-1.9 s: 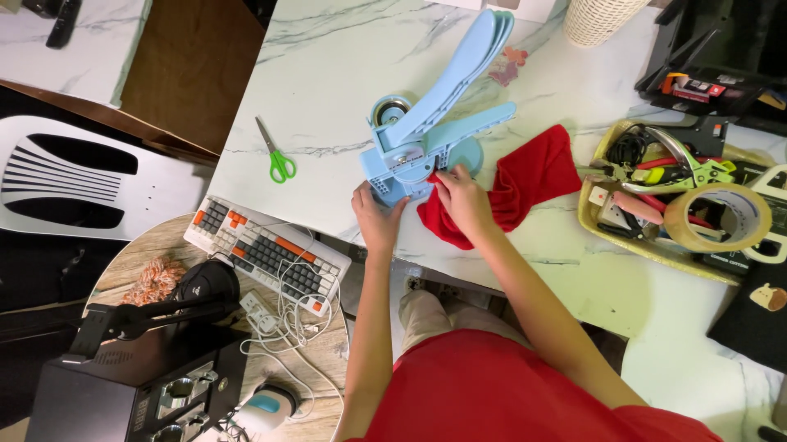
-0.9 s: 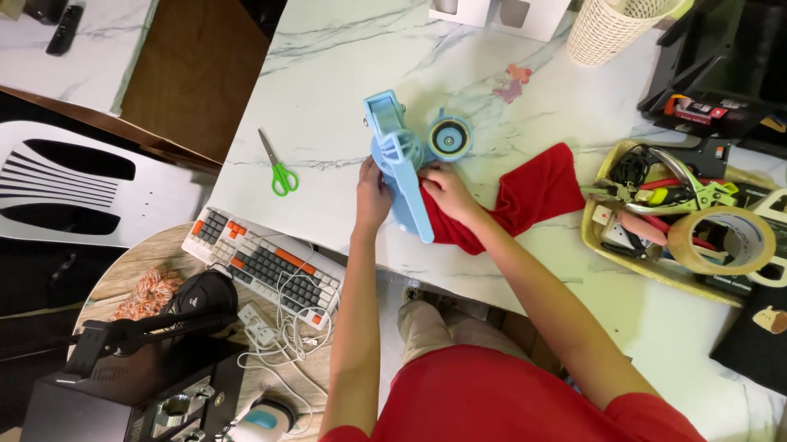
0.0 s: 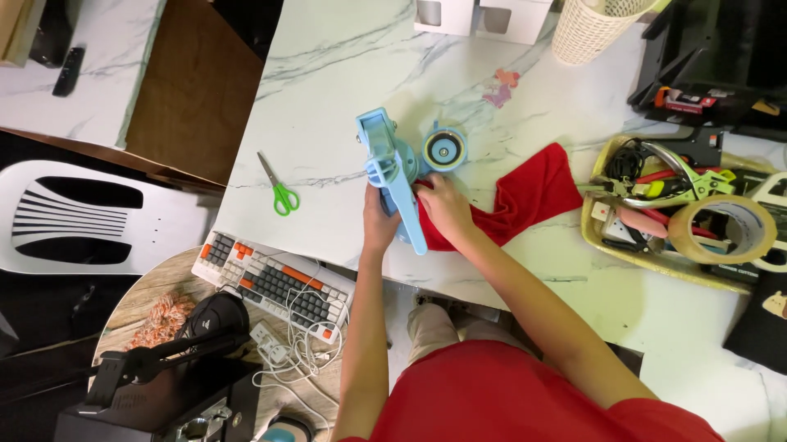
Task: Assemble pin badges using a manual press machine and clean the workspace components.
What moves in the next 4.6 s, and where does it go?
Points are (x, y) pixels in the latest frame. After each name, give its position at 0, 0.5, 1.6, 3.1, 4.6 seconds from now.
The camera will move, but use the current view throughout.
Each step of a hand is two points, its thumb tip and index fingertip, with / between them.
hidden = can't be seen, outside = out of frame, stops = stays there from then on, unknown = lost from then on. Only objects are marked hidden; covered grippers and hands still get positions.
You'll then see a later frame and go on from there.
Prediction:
red cloth: (507, 206) (511, 202) (519, 213) (490, 213) (486, 210)
left hand: (410, 204)/(381, 170) (406, 211)/(366, 171) (355, 210)/(340, 197) (382, 242)/(352, 204) (398, 200)/(367, 173)
right hand: (421, 195)/(417, 188) (454, 172)/(472, 144) (440, 225)/(446, 212) (402, 251)/(399, 242) (396, 215)/(406, 190)

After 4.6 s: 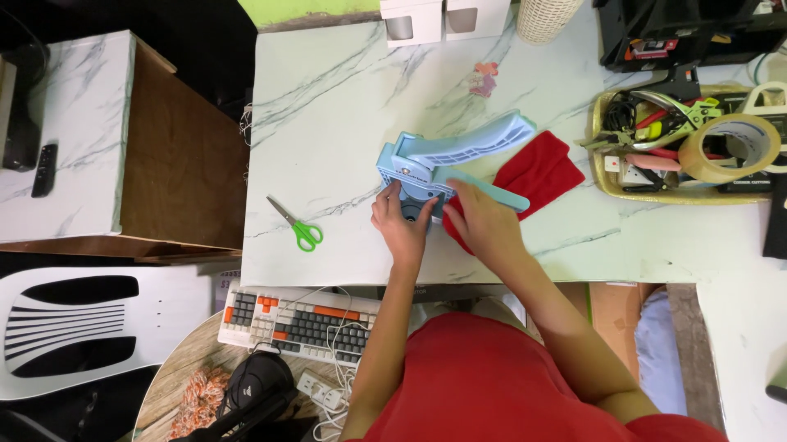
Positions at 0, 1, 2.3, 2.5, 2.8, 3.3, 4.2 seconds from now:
light blue badge press: (424, 178) (425, 180) (363, 123) (350, 118) (324, 95) (299, 51) (308, 40)
red cloth: (526, 184) (522, 183) (519, 182) (481, 181) (458, 177) (458, 177) (483, 159)
left hand: (436, 199)/(399, 181) (420, 206)/(390, 178) (407, 163)/(357, 144) (392, 153)/(342, 134) (357, 122)/(310, 111) (319, 84)/(282, 67) (443, 172)/(425, 141)
right hand: (449, 207)/(455, 180) (438, 217)/(431, 205) (413, 122)/(419, 107) (400, 101)/(404, 87) (365, 71)/(366, 50) (349, 30)/outside (481, 200)/(492, 138)

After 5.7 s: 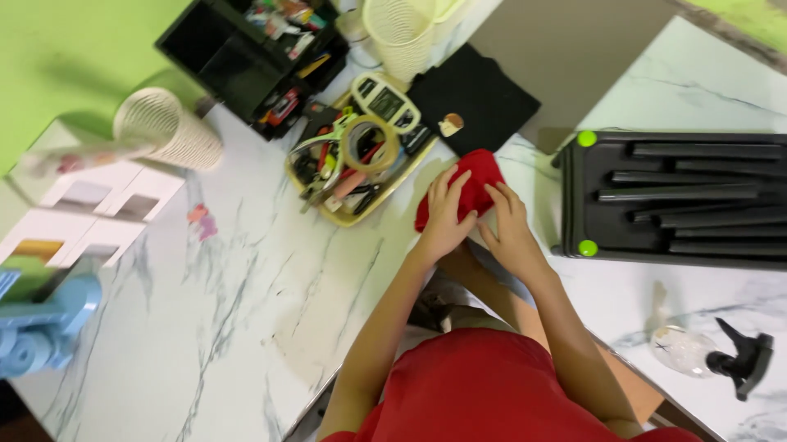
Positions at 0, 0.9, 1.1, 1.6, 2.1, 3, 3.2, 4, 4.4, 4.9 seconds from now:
red cloth: (465, 187) (485, 235) stops
black printed cloth: (473, 98) (449, 103) (463, 78) (522, 205) stops
gray rectangular mat: (572, 55) (572, 55) (572, 55) outside (619, 119) (288, 285) (301, 293) (329, 314) (330, 305) (307, 290)
left hand: (474, 215)/(469, 173) (525, 114)/(533, 121) (553, 58)/(557, 64) outside (466, 159)/(463, 148) outside outside outside/(255, 426) outside/(248, 437) (339, 441)/(310, 438)
right hand: (481, 224)/(490, 187) (549, 145)/(552, 121) (616, 108)/(625, 81) (764, 10)/(691, 24) (687, 120)/(692, 87) (317, 321)/(298, 280) (330, 327)/(316, 298) (405, 299)/(399, 287) (408, 300)/(409, 286) (373, 359)/(364, 354)

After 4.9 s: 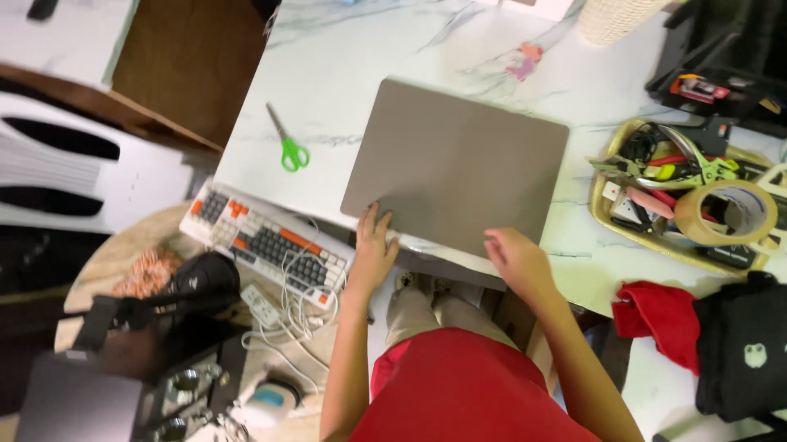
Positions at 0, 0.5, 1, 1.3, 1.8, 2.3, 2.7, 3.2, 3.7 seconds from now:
white and teal mini iron: (271, 403) (271, 403) (271, 403) (261, 364) (245, 386) (256, 382) (255, 374) (229, 419) (229, 419)
left hand: (394, 241)/(387, 214) (332, 316)/(325, 300) (257, 419)/(253, 409) (240, 439)/(238, 430) (233, 437)/(235, 430) (235, 434)/(236, 426) (237, 432)/(239, 424) (251, 412)/(252, 399) (354, 346)/(358, 333)
right hand: (489, 244)/(489, 233) (348, 309)/(343, 297) (266, 379)/(257, 360) (265, 377)/(264, 347) (267, 397)/(261, 370) (277, 389)/(272, 362) (267, 384)/(266, 354) (273, 376)/(261, 352) (374, 347)/(372, 318)

